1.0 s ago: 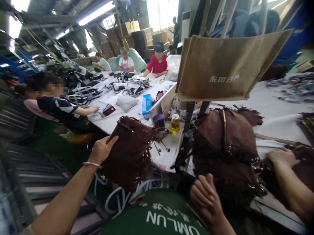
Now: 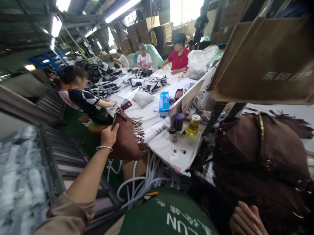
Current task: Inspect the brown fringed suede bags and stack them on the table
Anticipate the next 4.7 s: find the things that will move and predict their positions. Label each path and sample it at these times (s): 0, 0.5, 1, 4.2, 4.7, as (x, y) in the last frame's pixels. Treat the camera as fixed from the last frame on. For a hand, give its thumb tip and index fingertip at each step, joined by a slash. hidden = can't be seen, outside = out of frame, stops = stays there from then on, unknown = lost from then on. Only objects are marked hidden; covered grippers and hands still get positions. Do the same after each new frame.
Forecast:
brown fringed suede bag: (126, 138) (153, 144) (119, 139) (159, 134) (218, 178)
left hand: (120, 125)/(119, 129) (143, 127)/(142, 129) (111, 124)/(112, 126) (143, 122)/(145, 123) (175, 133)/(173, 133)
right hand: (243, 207)/(243, 215) (173, 154)/(168, 157) unknown

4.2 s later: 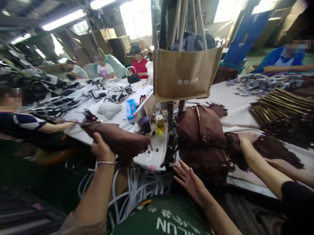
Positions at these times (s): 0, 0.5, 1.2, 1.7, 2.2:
brown fringed suede bag: (119, 140) (164, 161) (164, 154) (140, 160) (109, 153)
left hand: (97, 133)/(104, 134) (131, 136)/(133, 136) (136, 137)/(138, 136) (110, 142)/(117, 144) (74, 143)/(82, 141)
right hand: (189, 168)/(180, 161) (216, 188)/(221, 211) (208, 173)/(199, 176) unknown

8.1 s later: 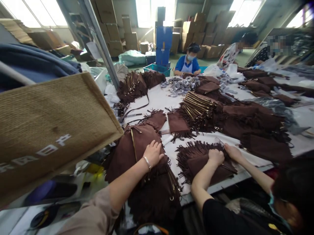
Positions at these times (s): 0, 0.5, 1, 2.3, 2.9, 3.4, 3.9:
brown fringed suede bag: (146, 144) (151, 154) (149, 173) (121, 231) outside (141, 155) (159, 164)
left hand: (165, 155)/(164, 146) (144, 149)/(138, 148) (138, 168)/(140, 163) (110, 223)/(118, 189) (136, 204)/(138, 187) (129, 145)/(129, 143) (182, 175)/(186, 160)

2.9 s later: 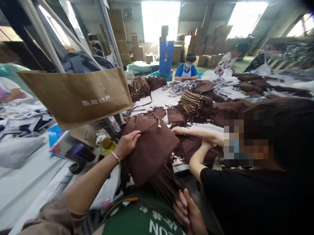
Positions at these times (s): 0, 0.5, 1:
brown fringed suede bag: (150, 149) (143, 126) (154, 122)
left hand: (139, 135)/(141, 132) (135, 118)/(135, 120) (168, 130)/(172, 123)
right hand: (187, 192)/(185, 209) (205, 150)/(206, 145) outside/(204, 229)

